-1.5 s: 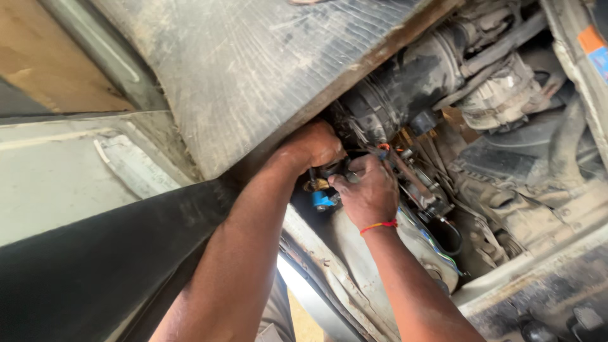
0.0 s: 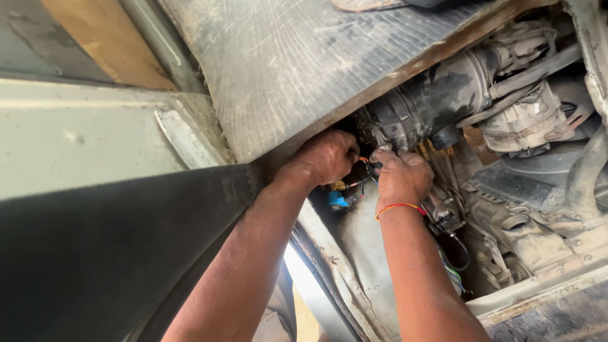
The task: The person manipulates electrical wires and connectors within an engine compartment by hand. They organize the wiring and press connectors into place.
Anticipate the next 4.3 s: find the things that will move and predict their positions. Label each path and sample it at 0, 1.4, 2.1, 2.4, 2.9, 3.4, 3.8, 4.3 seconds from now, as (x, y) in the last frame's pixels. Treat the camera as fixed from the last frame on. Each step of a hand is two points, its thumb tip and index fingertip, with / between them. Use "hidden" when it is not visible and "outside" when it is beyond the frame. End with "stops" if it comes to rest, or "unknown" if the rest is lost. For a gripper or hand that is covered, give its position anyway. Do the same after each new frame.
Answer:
roll of black electrical tape: (377, 161) (369, 155) (364, 145) (367, 146) (382, 150) (361, 162) (352, 169) (367, 160)
right hand: (379, 152)/(382, 153) (355, 173)/(378, 158) (367, 154)/(370, 145) (365, 142)/(368, 142) (384, 156)/(391, 138) (371, 161)/(379, 151) (351, 175)/(363, 169) (344, 166)/(370, 143)

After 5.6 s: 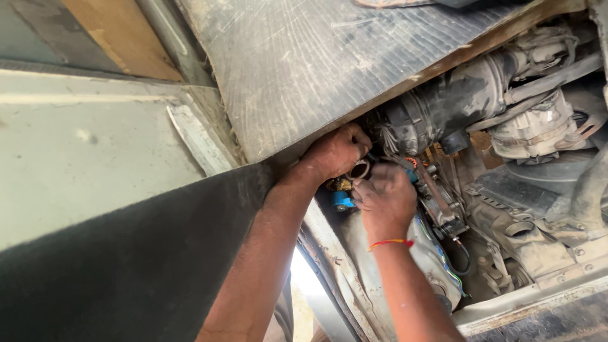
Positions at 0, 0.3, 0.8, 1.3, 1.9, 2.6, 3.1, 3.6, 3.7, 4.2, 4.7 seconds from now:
roll of black electrical tape: (358, 170) (373, 157) (374, 141) (371, 148) (364, 148) (381, 142) (389, 157) (386, 164) (381, 163) (371, 153) (424, 273)
left hand: (362, 149)/(363, 147) (357, 147)/(363, 140) (352, 154)/(358, 145) (359, 149)/(363, 145) (366, 160)/(365, 147) (359, 154)/(362, 143) (369, 159)/(375, 148) (364, 159)/(366, 155) (363, 159)/(366, 155) (361, 158)/(365, 153) (366, 151)/(368, 153)
right hand: (356, 177)/(373, 169) (357, 164)/(383, 135) (379, 145)/(384, 123) (375, 156)/(392, 130) (366, 171)/(372, 171) (375, 135)/(389, 134) (393, 160)/(411, 141) (371, 170)/(382, 146) (368, 175)/(382, 149) (372, 161)/(380, 158) (425, 259)/(424, 256)

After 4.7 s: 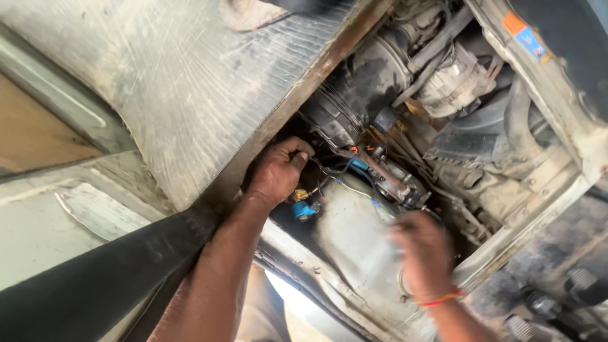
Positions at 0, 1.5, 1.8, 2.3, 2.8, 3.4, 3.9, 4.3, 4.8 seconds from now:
bundle of black and orange wires: (314, 160) (315, 164) (326, 170) (327, 168) (343, 153) (319, 155) (321, 147) (324, 149) (330, 147)
left hand: (307, 153)/(310, 154) (307, 160)/(310, 149) (322, 163)/(309, 161) (325, 170)/(306, 165) (346, 159)/(331, 157) (321, 153)/(314, 155) (323, 147)/(309, 150) (327, 140)/(311, 145) (333, 140)/(317, 136)
right hand: (395, 230)/(394, 228) (440, 244)/(446, 244) (439, 246)/(443, 245) (437, 237)/(442, 238) (440, 237)/(445, 239) (439, 234)/(446, 235) stops

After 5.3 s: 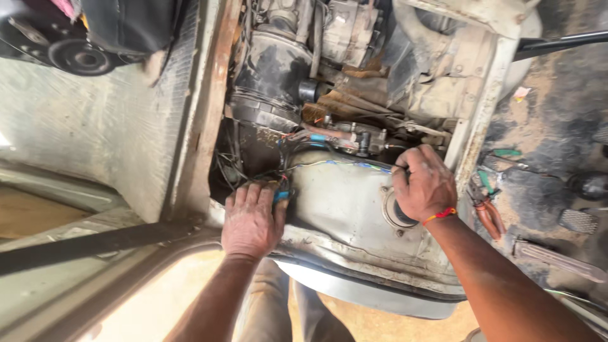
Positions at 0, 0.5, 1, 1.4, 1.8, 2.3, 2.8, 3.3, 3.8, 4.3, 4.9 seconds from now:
left hand: (281, 204)/(273, 186) (277, 211)/(271, 197) (277, 210)/(269, 195) (280, 213)/(272, 200) (279, 213)/(269, 205) (279, 215)/(269, 205) (272, 209)/(255, 178) (306, 234)/(282, 220) (304, 211)/(282, 209) (306, 208)/(281, 212) (308, 202)/(286, 212)
right hand: (399, 168)/(404, 165) (397, 169)/(403, 165) (449, 204)/(453, 207) (445, 207)/(452, 209) (442, 204)/(452, 207) (440, 205)/(458, 205) (444, 211)/(459, 215) (442, 205)/(458, 209) (445, 204)/(459, 208) (445, 201)/(461, 201) (433, 185)/(442, 175)

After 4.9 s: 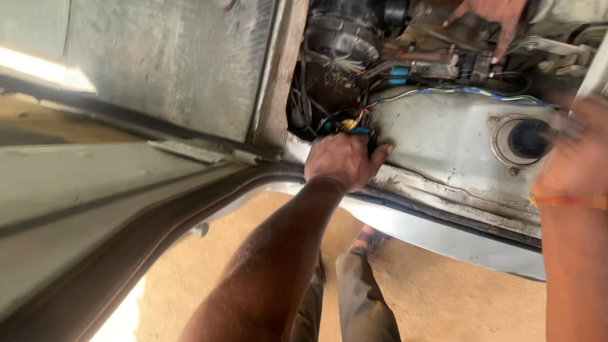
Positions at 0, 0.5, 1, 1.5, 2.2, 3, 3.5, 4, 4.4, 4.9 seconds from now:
left hand: (394, 142)/(359, 159) (383, 145)/(356, 153) (380, 147)/(354, 156) (378, 144)/(351, 160) (379, 141)/(351, 150) (374, 137)/(353, 144) (373, 136)/(353, 143) (371, 136)/(353, 145) (374, 138)/(352, 145) (373, 141)/(352, 147)
right hand: (550, 134)/(566, 122) (444, 55)/(450, 27) (425, 65)/(431, 33) (521, 68)/(546, 47) (487, 104)/(499, 84) (479, 105)/(485, 90) (475, 101)/(482, 85) (472, 105)/(479, 89) (475, 108)/(482, 92) (476, 111)/(484, 95)

